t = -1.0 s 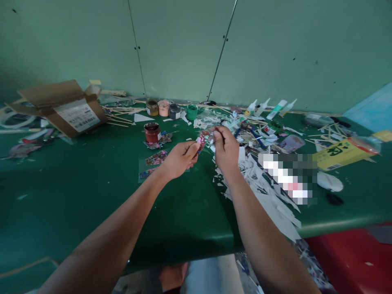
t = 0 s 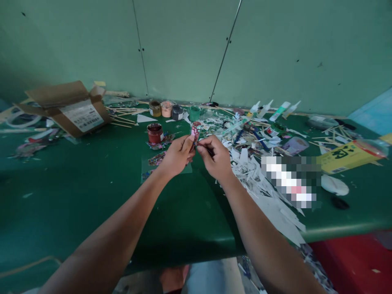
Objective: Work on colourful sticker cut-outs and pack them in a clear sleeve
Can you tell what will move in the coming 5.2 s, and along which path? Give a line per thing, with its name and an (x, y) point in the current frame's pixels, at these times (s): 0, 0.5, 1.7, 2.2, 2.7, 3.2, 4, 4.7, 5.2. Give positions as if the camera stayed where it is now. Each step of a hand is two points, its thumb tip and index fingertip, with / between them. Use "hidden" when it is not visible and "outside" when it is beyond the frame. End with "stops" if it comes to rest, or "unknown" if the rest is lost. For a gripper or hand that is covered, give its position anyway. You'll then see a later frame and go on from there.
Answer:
pink and red sticker cut-out: (195, 134) (197, 136) (198, 138) (201, 140) (204, 145) (204, 147) (192, 141) (184, 139) (184, 139)
thin dark tweezers: (207, 149) (211, 144) (212, 146) (217, 143) (227, 141) (242, 136) (223, 142) (206, 147) (206, 147)
left hand: (194, 135)/(189, 150) (197, 137)/(192, 152) (198, 138)/(193, 153) (201, 141)/(194, 155) (204, 145)/(196, 158) (205, 148)/(194, 161) (201, 139)/(198, 145) (193, 134)/(193, 145) (193, 135)/(192, 146)
right hand: (199, 147)/(200, 149) (204, 142)/(204, 144) (203, 143)/(204, 145) (208, 140)/(209, 142) (218, 134)/(219, 137) (233, 127)/(226, 132) (210, 135)/(218, 148) (199, 144)/(192, 143) (199, 144)/(191, 141)

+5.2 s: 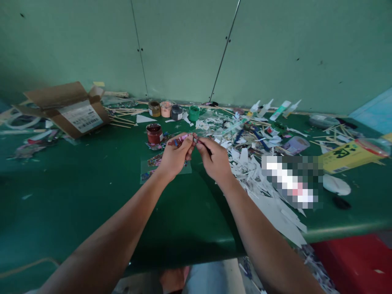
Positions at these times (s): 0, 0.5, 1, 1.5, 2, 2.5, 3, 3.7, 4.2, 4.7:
thin dark tweezers: (205, 147) (206, 148) (206, 149) (210, 152) (212, 156) (211, 144) (204, 150) (206, 149) (211, 147) (209, 147)
left hand: (193, 135)/(192, 147) (191, 135)/(191, 147) (192, 136)/(191, 147) (190, 143)/(183, 154) (198, 143)/(192, 157) (193, 137)/(194, 151) (192, 138)/(187, 156) (193, 136)/(189, 153) (193, 137)/(192, 151) (194, 137)/(187, 156)
right hand: (198, 144)/(191, 142) (199, 145)/(192, 141) (200, 143)/(193, 140) (222, 129)/(215, 135) (205, 138)/(209, 150) (205, 142)/(195, 132) (197, 147)/(188, 138) (199, 146)/(191, 140) (203, 143)/(195, 137) (203, 144)/(194, 140)

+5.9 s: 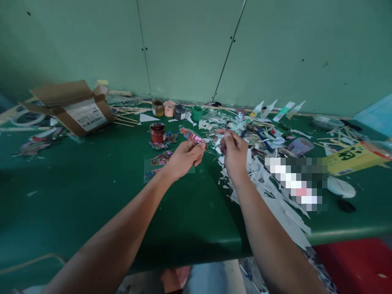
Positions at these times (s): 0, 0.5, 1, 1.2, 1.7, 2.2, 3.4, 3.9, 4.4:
pink and red sticker cut-out: (192, 136) (197, 132) (190, 127) (190, 127) (194, 128) (202, 132) (183, 127) (177, 124) (182, 127)
thin dark tweezers: (232, 139) (218, 139) (209, 147) (209, 147) (224, 141) hidden (203, 154) (203, 154) hidden
left hand: (205, 144)/(195, 158) (204, 143)/(200, 155) (197, 137)/(197, 150) (198, 137)/(196, 151) (200, 139)/(194, 152) (202, 144)/(196, 157) (187, 129)/(190, 142) (182, 129)/(184, 141) (186, 134)/(190, 145)
right hand: (224, 131)/(214, 134) (211, 137)/(215, 149) (202, 145)/(199, 149) (202, 145)/(198, 149) (214, 135)/(206, 133) (205, 140)/(210, 152) (195, 154)/(199, 161) (191, 155)/(196, 160) (218, 141)/(221, 149)

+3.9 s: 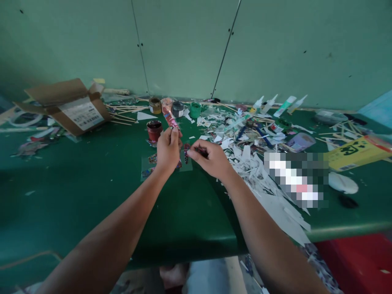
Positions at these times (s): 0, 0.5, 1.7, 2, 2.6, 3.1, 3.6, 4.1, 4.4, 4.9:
pink and red sticker cut-out: (172, 122) (178, 125) (194, 128) (193, 126) (197, 128) (198, 129) (208, 142) (204, 137) (193, 147) (192, 149)
thin dark tweezers: (200, 151) hidden (203, 147) (204, 147) (205, 147) (205, 145) (205, 145) (206, 145) (206, 145) (200, 151)
left hand: (177, 127)/(180, 138) (182, 131)/(186, 143) (197, 137)/(196, 150) (198, 138)/(196, 151) (198, 139)/(194, 153) (199, 142)/(194, 154) (206, 149)/(201, 160) (202, 144)/(197, 157) (195, 134)/(189, 148) (192, 134)/(188, 149)
right hand: (187, 153)/(193, 157) (215, 137)/(218, 146) (200, 148)/(201, 150) (203, 143)/(203, 147) (198, 149)/(202, 152) (200, 148)/(202, 149) (206, 144)/(208, 145) (205, 135)/(210, 147) (197, 143)/(202, 152) (197, 153)/(196, 156)

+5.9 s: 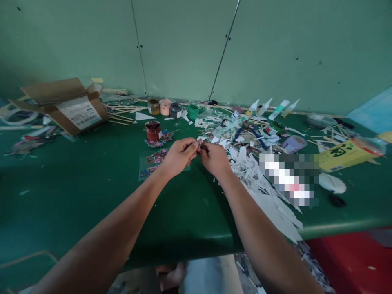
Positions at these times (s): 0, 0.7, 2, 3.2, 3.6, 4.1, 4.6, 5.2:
pink and red sticker cut-out: (196, 148) (197, 148) (192, 157) (192, 157) (191, 157) (191, 155) (192, 156) (192, 152)
right hand: (200, 148)/(196, 154) (199, 148)/(197, 155) (202, 136)/(204, 149) (201, 139)/(206, 153) (200, 140)/(206, 155) (199, 141)/(204, 155) (198, 137)/(205, 148) (202, 136)/(202, 147)

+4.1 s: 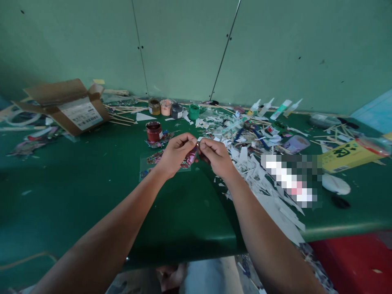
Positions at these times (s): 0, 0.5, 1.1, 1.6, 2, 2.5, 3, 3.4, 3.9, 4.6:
pink and red sticker cut-out: (191, 156) (192, 157) (192, 152) (192, 153) (190, 154) (188, 154) (188, 154) (193, 153) (202, 152) (195, 156)
right hand: (199, 141)/(205, 155) (198, 138)/(206, 149) (202, 137)/(202, 148) (200, 138)/(199, 144) (199, 140)/(197, 140) (198, 142)/(187, 137) (200, 140)/(191, 135) (198, 137)/(204, 147) (202, 137)/(204, 146) (200, 139)/(202, 148)

